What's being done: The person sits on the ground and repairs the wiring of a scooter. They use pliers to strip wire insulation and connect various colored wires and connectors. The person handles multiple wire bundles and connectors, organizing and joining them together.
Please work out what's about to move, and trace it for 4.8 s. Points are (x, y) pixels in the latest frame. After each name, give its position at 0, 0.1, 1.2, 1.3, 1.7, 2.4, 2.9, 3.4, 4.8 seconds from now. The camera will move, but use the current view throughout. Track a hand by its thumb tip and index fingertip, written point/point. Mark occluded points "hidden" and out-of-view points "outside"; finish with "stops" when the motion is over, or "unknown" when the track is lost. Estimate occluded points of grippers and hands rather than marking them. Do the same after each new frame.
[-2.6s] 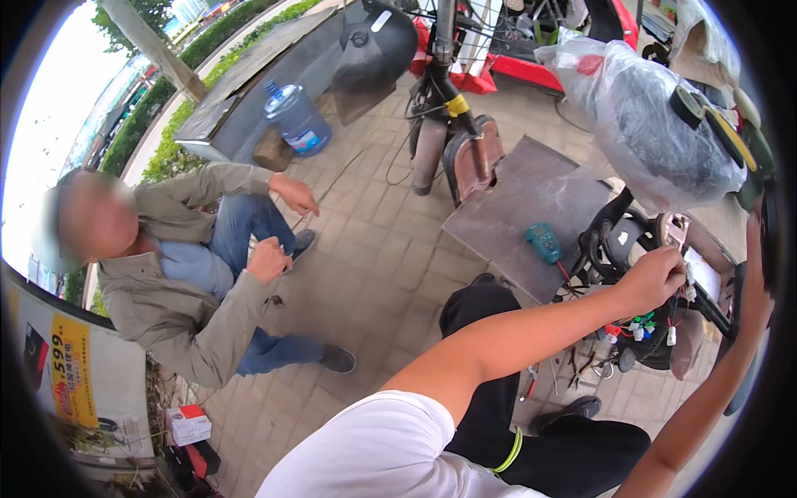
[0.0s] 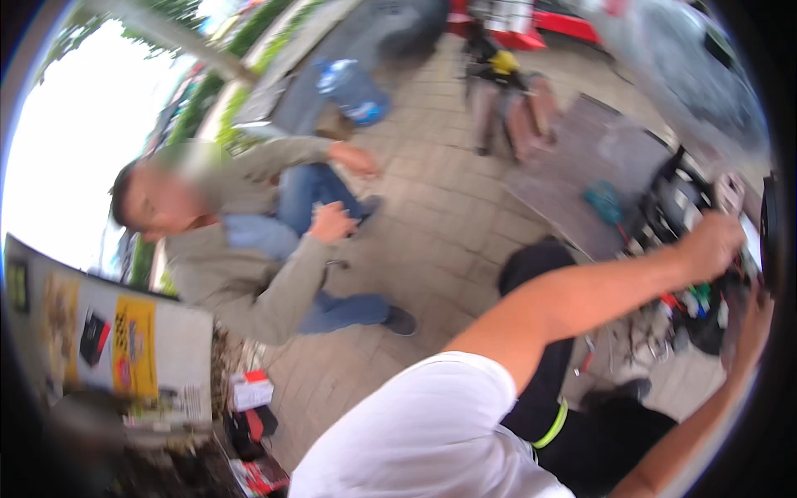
bundle of colored wires with plastic connectors: (691, 289) (688, 281) (679, 288) (679, 284) (687, 307) (698, 318) (691, 309) (690, 303) (694, 300)
left hand: (732, 249)/(729, 252) (720, 236)/(723, 232) (684, 278)/(685, 276) (687, 281)/(690, 271) (702, 279)/(712, 271) (682, 324)/(683, 310) (676, 316)/(671, 309) (678, 315)/(678, 307) (704, 288)/(708, 268)
right hand: (753, 294)/(760, 275) (748, 280)/(754, 270) (700, 283)/(696, 269) (685, 289)/(680, 279) (688, 308)/(685, 303) (699, 328)/(702, 326) (693, 324)/(695, 318) (688, 327)/(688, 317) (685, 311)/(685, 304)

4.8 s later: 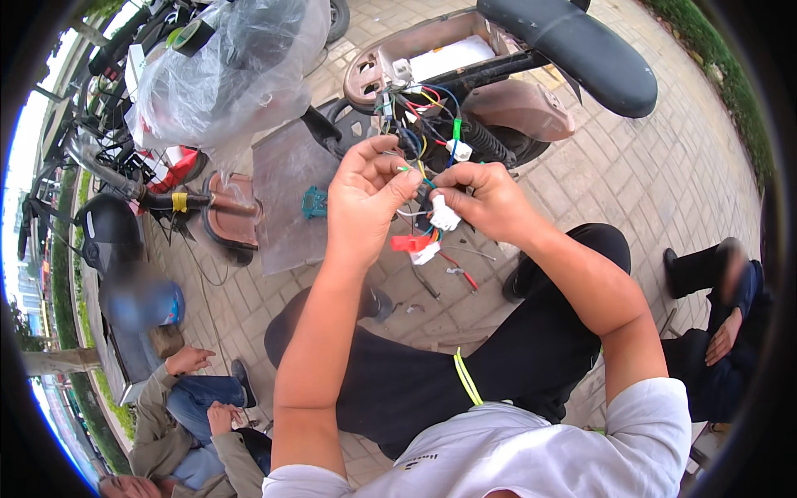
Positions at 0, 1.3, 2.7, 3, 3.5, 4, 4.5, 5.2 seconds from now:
bundle of colored wires with plastic connectors: (426, 181) (431, 180) (404, 161) (401, 166) stops
left hand: (413, 166)/(401, 148) (421, 161)/(431, 157) (383, 142)/(394, 144) (377, 141)/(387, 140) (380, 145)/(387, 146) (382, 146)/(388, 146) (385, 146)/(391, 146) (384, 139)/(393, 142)
right hand: (436, 194)/(432, 189) (432, 186)/(425, 196) (403, 106)/(400, 100) (398, 123)/(396, 120) (398, 119)/(404, 114) (399, 122)/(402, 116) (402, 127)/(401, 121) (401, 129)/(395, 125)

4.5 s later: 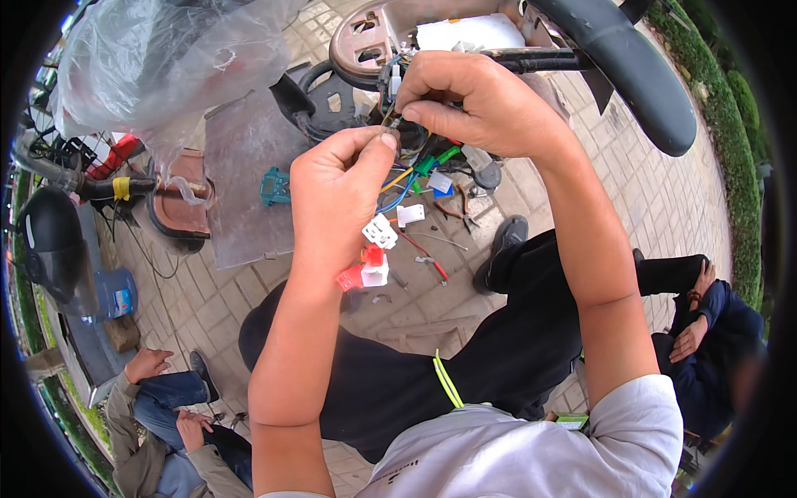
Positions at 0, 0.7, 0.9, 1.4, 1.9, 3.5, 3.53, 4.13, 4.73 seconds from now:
bundle of colored wires with plastic connectors: (403, 172) (403, 170) (406, 170) (409, 168) (411, 169) (424, 149) (424, 148) (415, 152) (424, 155)
left hand: (390, 138)/(394, 137) (388, 128)/(396, 131) (389, 129)/(396, 133) (388, 131)/(400, 135) (391, 131)/(402, 129) (397, 129)/(409, 132) (394, 130)/(406, 133) (388, 131)/(400, 133) (406, 125)/(416, 127)

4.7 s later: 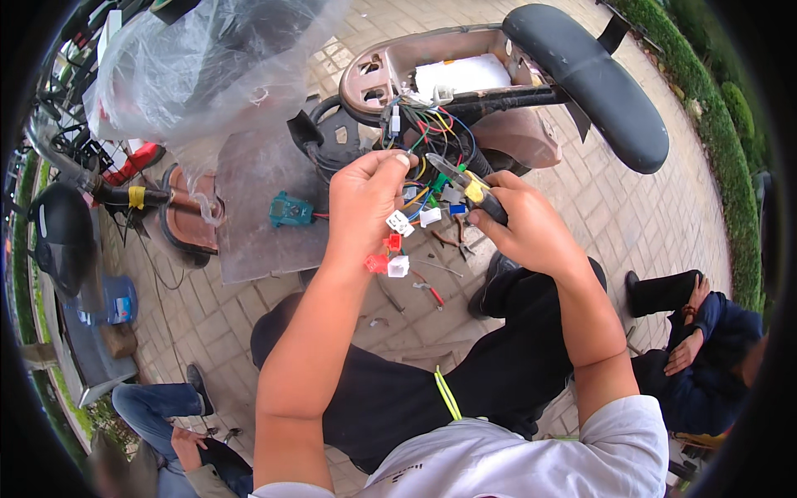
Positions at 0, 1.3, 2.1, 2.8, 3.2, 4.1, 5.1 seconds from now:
right hand: (476, 218)/(484, 206) (474, 209)/(479, 191) stops

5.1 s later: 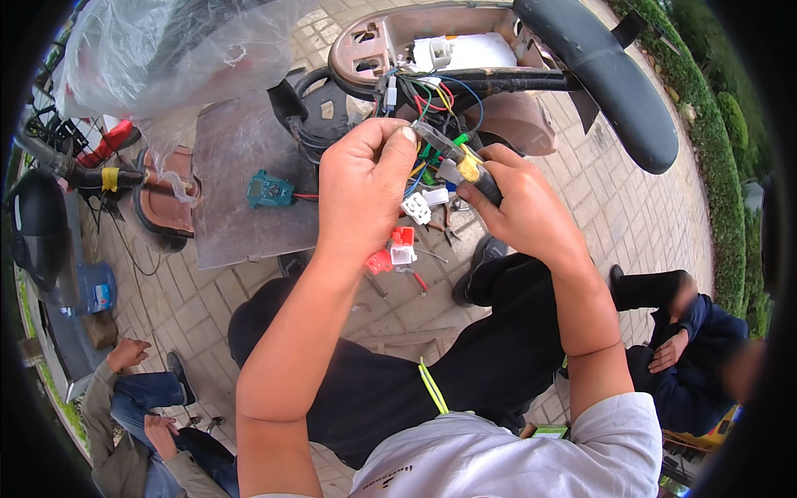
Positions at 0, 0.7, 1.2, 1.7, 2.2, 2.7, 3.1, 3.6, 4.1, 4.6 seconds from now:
pliers with yellow and black handles: (466, 164) (461, 168) (462, 169) (457, 168) (456, 169) (457, 171) (451, 175) stops
left hand: (409, 132)/(417, 141) (405, 130)/(409, 132) (406, 135)/(408, 135) (401, 131)/(406, 132) (406, 135)/(405, 130) (405, 139)/(402, 130) (397, 148)/(393, 129) (399, 149)/(392, 134) (398, 149)/(393, 134) (391, 151)/(392, 132)
right hand: (463, 192)/(476, 180) (456, 198)/(469, 192) (454, 201)/(469, 196) (454, 197)/(466, 185) (455, 198)/(466, 188) (453, 202)/(464, 195) (450, 210)/(461, 207) (443, 215)/(460, 214) (438, 211)/(458, 211) (440, 221)/(460, 226)

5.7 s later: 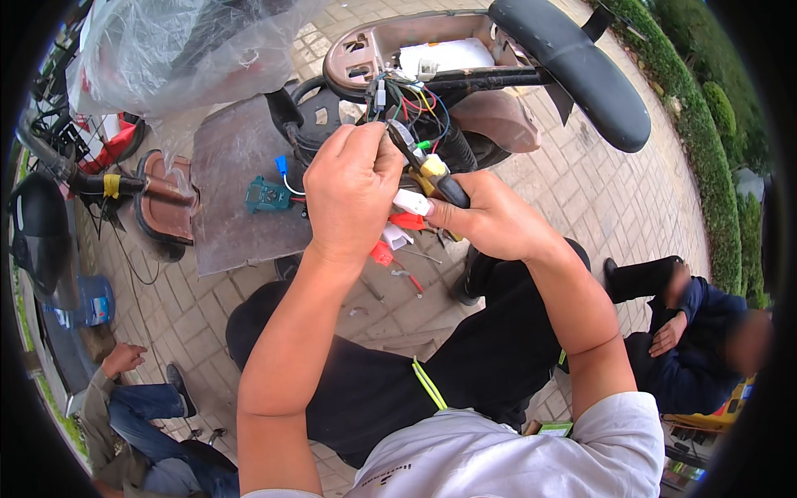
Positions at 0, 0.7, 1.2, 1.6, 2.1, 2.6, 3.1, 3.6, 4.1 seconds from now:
right hand: (422, 206)/(439, 219) (420, 203)/(443, 213) (421, 205)/(440, 211) (419, 205)/(438, 210) (415, 210)/(424, 207) (418, 212)/(421, 207) (415, 205)/(429, 206) (411, 205)/(423, 205) (413, 208)/(422, 210)

